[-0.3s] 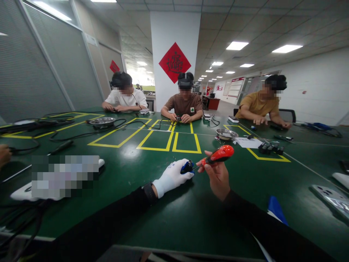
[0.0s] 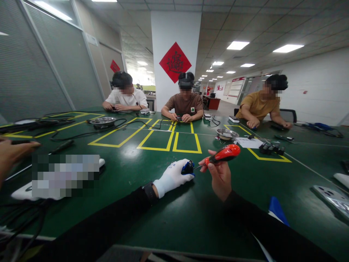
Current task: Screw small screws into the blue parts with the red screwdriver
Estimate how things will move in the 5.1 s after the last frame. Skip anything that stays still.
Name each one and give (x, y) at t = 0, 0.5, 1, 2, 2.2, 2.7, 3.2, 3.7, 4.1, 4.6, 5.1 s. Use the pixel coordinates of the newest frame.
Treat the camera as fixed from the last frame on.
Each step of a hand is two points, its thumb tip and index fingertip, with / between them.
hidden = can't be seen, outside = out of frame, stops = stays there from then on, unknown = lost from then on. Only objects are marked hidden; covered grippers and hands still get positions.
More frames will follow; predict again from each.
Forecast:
red and black screwdriver: (220, 156) (230, 151) (229, 150) (217, 151) (216, 150) (214, 151) (214, 151) (214, 152) (220, 151) (220, 159) (215, 160)
small black plastic part: (189, 168) (189, 169) (189, 169) (143, 143) (143, 144) (141, 144) (141, 144) (142, 140) (188, 160) (200, 172) (197, 170)
left hand: (193, 176)/(192, 168) (195, 177)/(193, 156) (195, 179)/(189, 169) (146, 146)/(144, 142) (141, 147)/(142, 142) (139, 144)/(143, 142) (139, 147)/(145, 140) (139, 142)/(143, 136) (191, 169)/(191, 157) (201, 179)/(200, 170) (191, 162)/(184, 142)
right hand: (209, 163)/(209, 152) (223, 156)/(223, 148) (222, 155)/(221, 147) (211, 157)/(209, 151) (211, 157)/(208, 152) (210, 157)/(207, 153) (210, 157)/(208, 153) (210, 157)/(207, 153) (213, 154)/(215, 149) (211, 157)/(214, 154) (207, 158)/(210, 157)

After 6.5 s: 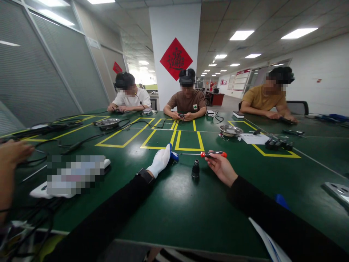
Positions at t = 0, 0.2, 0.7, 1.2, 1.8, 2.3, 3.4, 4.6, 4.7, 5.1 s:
red and black screwdriver: (209, 154) (209, 155) (210, 155) (202, 169) stops
small black plastic part: (196, 171) (196, 171) (196, 171) (196, 171) (196, 171) (196, 171) (196, 168) (190, 167) stops
left hand: (170, 148)/(173, 154) (175, 148)/(179, 151) (177, 152)/(179, 153) (180, 151)/(183, 159) (192, 164)/(191, 175) (195, 167)/(191, 179) (202, 173)/(194, 153) (196, 174)/(195, 161) (196, 175)/(196, 161) (197, 170)/(197, 160)
right hand: (210, 155)/(211, 152) (211, 155)/(211, 152) (212, 155)/(212, 151) (202, 177)/(199, 169) (196, 171)/(196, 170) (196, 174)/(196, 174) (214, 152)/(211, 153) (195, 171)/(194, 172) (195, 170)/(197, 170) (205, 167)/(196, 165)

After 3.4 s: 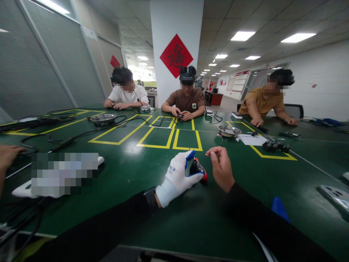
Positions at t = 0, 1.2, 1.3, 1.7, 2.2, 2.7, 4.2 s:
red and black screwdriver: (203, 173) (203, 173) (203, 173) (203, 173) (196, 182) (212, 152) (209, 157)
small black plastic part: (195, 168) (189, 166) stops
left hand: (201, 173)/(194, 152) (195, 174)/(194, 160) (194, 174)/(195, 160) (196, 170)/(196, 159) (197, 168)/(196, 153) (176, 149)/(181, 140) (194, 174)/(197, 160)
right hand: (214, 152)/(211, 152) (194, 170)/(193, 171) (194, 169)/(195, 170) (204, 166)/(195, 164) (206, 171)/(197, 171) (206, 159)/(205, 154) (207, 167)/(205, 160)

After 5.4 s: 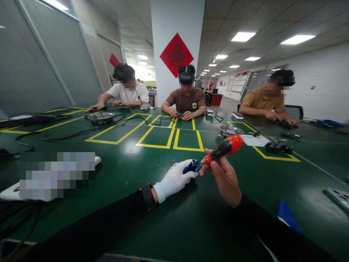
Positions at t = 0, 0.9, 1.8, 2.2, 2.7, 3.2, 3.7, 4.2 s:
red and black screwdriver: (221, 151) (230, 160) (229, 153) (231, 167) (234, 160) (238, 160) (237, 162) (239, 164)
left hand: (198, 174)/(199, 166) (196, 173)/(198, 168) (197, 173)/(197, 170) (196, 173)/(198, 169) (198, 178)/(200, 166) (199, 180)/(199, 161) (200, 175)/(199, 166) (199, 179)/(198, 159)
right hand: (212, 161)/(208, 152) (210, 161)/(212, 147) (215, 159)/(211, 154) (208, 167)/(210, 163) (214, 160)/(213, 161) (215, 161)/(214, 163) stops

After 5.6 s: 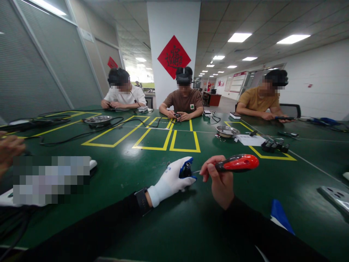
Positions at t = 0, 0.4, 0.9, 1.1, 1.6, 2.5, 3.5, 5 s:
red and black screwdriver: (232, 165) (230, 164) (218, 158) (227, 164) (224, 155) (224, 158) (224, 158) (221, 155)
left hand: (195, 179)/(193, 159) (194, 176)/(195, 167) stops
right hand: (209, 163)/(208, 166) (206, 163)/(208, 165) (201, 165)/(203, 161) (202, 165)/(209, 163) (207, 159)/(208, 145) (208, 162)/(208, 155) (204, 162)/(210, 159) (203, 163)/(205, 155)

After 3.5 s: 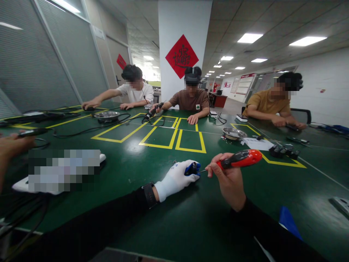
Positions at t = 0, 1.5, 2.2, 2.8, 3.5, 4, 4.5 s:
red and black screwdriver: (234, 161) (231, 157) (236, 168) (236, 166) (233, 172) (233, 165) (245, 158)
right hand: (214, 163)/(220, 161) (212, 164)/(215, 156) (213, 168)/(212, 167) (212, 167)/(213, 166) (210, 170)/(213, 161) (214, 166)/(216, 157) (248, 155)/(234, 159)

